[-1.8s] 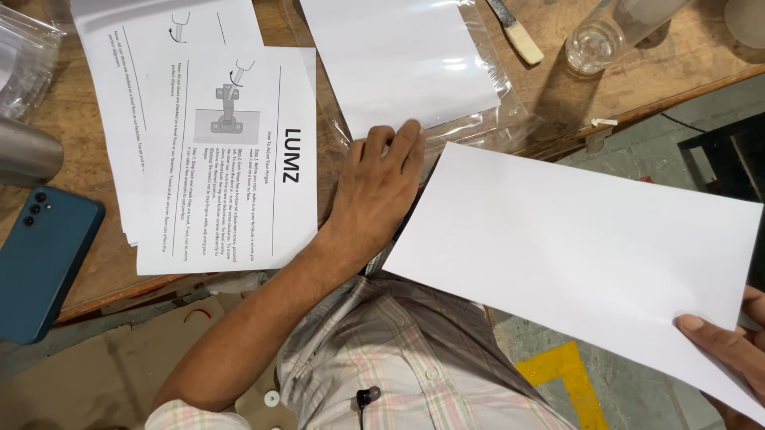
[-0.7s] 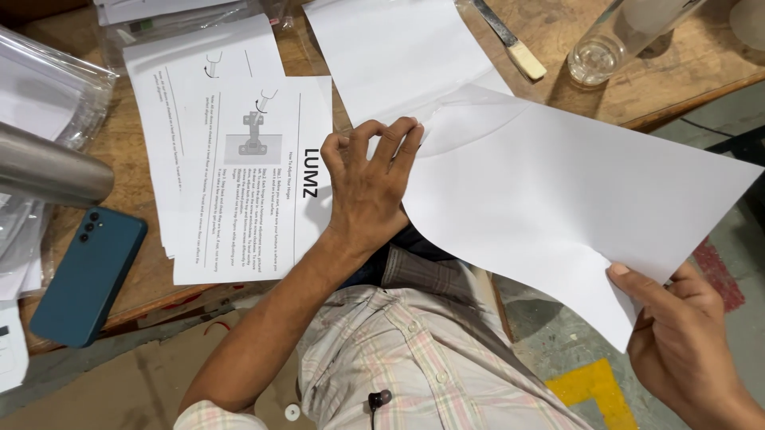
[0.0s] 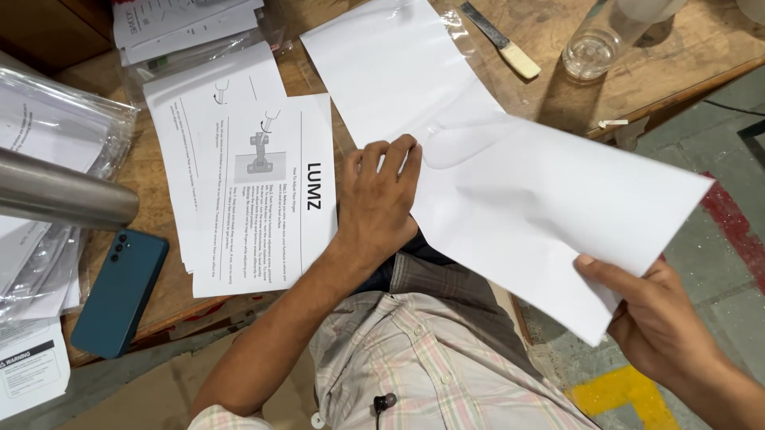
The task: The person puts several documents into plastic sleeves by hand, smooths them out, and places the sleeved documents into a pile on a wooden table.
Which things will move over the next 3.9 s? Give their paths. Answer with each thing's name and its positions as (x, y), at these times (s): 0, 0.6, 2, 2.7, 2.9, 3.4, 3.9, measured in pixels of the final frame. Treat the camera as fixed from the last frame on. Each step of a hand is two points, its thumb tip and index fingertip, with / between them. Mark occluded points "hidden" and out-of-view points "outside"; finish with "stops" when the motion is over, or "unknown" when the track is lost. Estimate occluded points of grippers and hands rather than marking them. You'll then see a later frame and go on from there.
white paper sheet: (556, 215) (568, 222) (568, 205) (502, 165) (475, 141) (430, 112) (388, 96)
clear plastic sleeve with white document: (400, 78) (394, 80) (410, 85) (412, 88) (415, 94) (405, 96) (393, 97)
left hand: (393, 199)/(412, 150) (400, 204)/(414, 154) (394, 186)/(401, 174) (418, 203)/(435, 183) (431, 208)/(446, 188) (432, 204)/(445, 185) (419, 207)/(437, 186)
right hand: (586, 267)/(591, 254) (611, 280)/(610, 270) (614, 263)/(608, 255) (546, 212)/(538, 203) (518, 183)/(511, 174) (493, 169)/(482, 157) (446, 155)/(444, 161)

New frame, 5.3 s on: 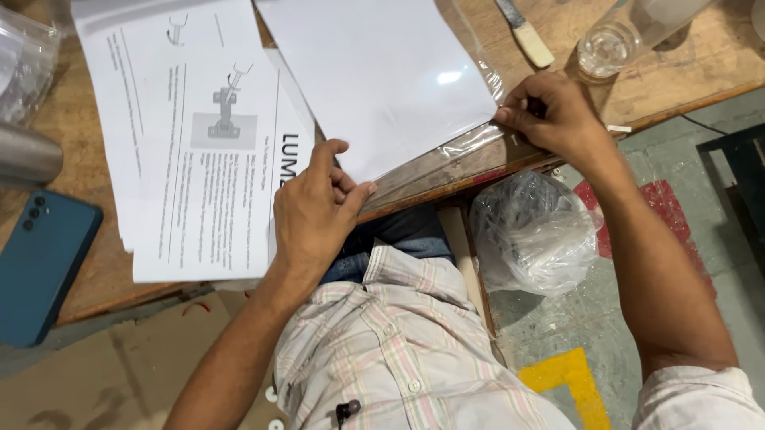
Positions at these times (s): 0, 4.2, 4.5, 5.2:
LUMZ instruction sheet with blank back: (225, 165) (207, 192) (177, 184) (182, 193)
left hand: (372, 186)/(349, 148) (218, 304)/(225, 272) (241, 304)/(219, 263) (263, 282)/(236, 253)

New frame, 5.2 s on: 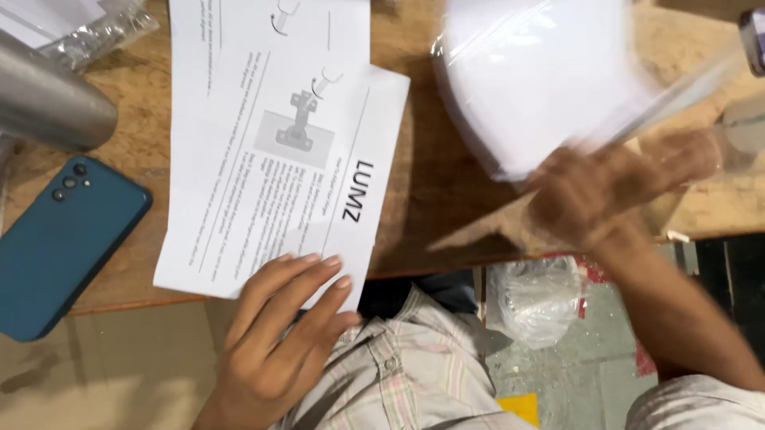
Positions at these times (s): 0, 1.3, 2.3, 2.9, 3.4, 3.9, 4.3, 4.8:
clear plastic sleeve with furniture diagram document: (550, 84) (501, 146) (503, 150) (501, 146) (505, 144) (498, 142) (511, 136) (721, 125)
LUMZ instruction sheet with blank back: (287, 177) (264, 153) stops
left hand: (355, 315)/(346, 281) (453, 287)/(465, 250) (460, 294)/(461, 254) (460, 294)/(462, 254) (460, 294)/(460, 254) (459, 295)/(460, 254) (457, 274)/(461, 258) (497, 306)/(510, 260)
right hand: (486, 194)/(492, 192) (587, 218)/(622, 202) (613, 217)/(642, 202) (602, 228)/(623, 219) (603, 225)/(627, 216) (604, 217)/(615, 217) (670, 220)/(663, 216) outside

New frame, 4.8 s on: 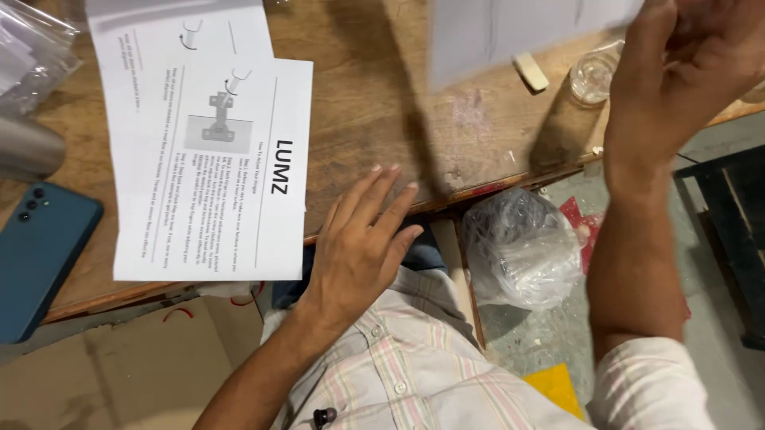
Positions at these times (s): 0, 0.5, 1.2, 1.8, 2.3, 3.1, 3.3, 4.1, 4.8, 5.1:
clear plastic sleeve with furniture diagram document: (526, 26) (370, 73) (395, 111) (396, 111) (391, 114) (375, 105) (379, 96) (376, 101) (393, 90) (376, 93)
left hand: (418, 231)/(411, 187) (367, 187)/(374, 159) (404, 192)/(408, 166) (407, 192)/(411, 167) (406, 195)/(410, 168) (395, 195)/(434, 170) (396, 198)/(433, 175) (408, 207)/(458, 164) (403, 179)/(463, 148) (391, 184)/(452, 139)
right hand: (655, 1)/outside (419, 194)/(403, 185) (401, 236)/(416, 189) (411, 216)/(410, 204) (445, 198)/(449, 197) (468, 136)/(458, 161) (428, 149)/(453, 170) (487, 143)/(488, 168) (515, 118)/(518, 126) (596, 121)/(586, 137)

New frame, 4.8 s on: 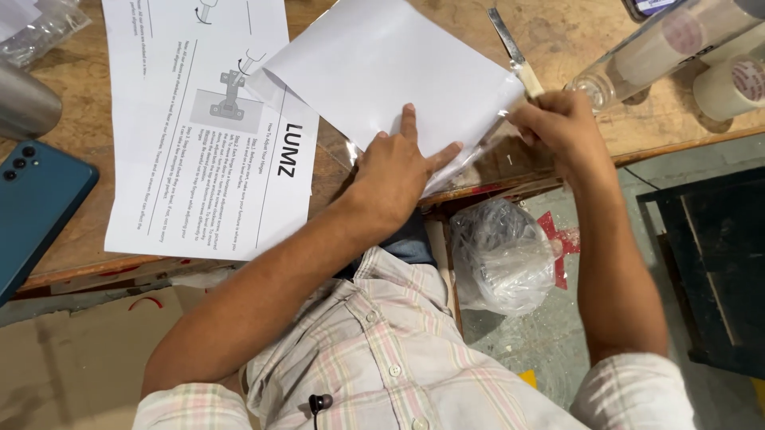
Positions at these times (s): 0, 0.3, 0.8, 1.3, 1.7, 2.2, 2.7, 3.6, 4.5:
clear plastic sleeve with furniture diagram document: (394, 86) (380, 87) (378, 88) (391, 95) (401, 103) (395, 112) (401, 108) (400, 94) (400, 99)
left hand: (401, 171)/(460, 144) (389, 175)/(449, 135) (409, 177)/(475, 151) (401, 179)/(454, 142) (422, 235)/(398, 133) (408, 225)/(398, 137) (399, 211)/(403, 206) (399, 194)/(408, 177) (401, 226)/(406, 213)
right hand: (508, 119)/(510, 127) (580, 126)/(571, 140) (465, 93)/(491, 103) (549, 133)/(539, 146) (512, 189)/(506, 198) (491, 212)/(508, 199) (499, 209)/(529, 203) (437, 220)/(429, 197) (423, 220)/(403, 175)

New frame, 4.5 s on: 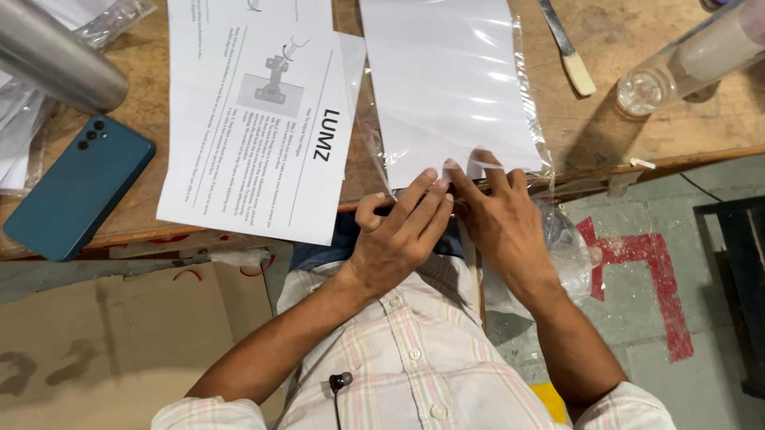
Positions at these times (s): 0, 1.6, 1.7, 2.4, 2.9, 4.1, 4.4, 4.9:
clear plastic sleeve with furniture diagram document: (452, 86) (464, 157) (451, 140) (449, 48) (467, 91) (468, 91) (479, 83) (472, 77)
LUMZ instruction sheet with blank back: (263, 131) (467, 59) (483, 86) (553, 205) (574, 326) (572, 270) (578, 258) (560, 235)
left hand: (440, 214)/(447, 201) (442, 199)/(445, 162) (436, 195)/(444, 159) (451, 204)/(452, 164) (443, 185)/(482, 139) (425, 200)/(464, 166) (422, 187)/(443, 161) (441, 192)/(457, 176)
right hand: (462, 211)/(447, 164) (533, 47)/(548, 9) unknown

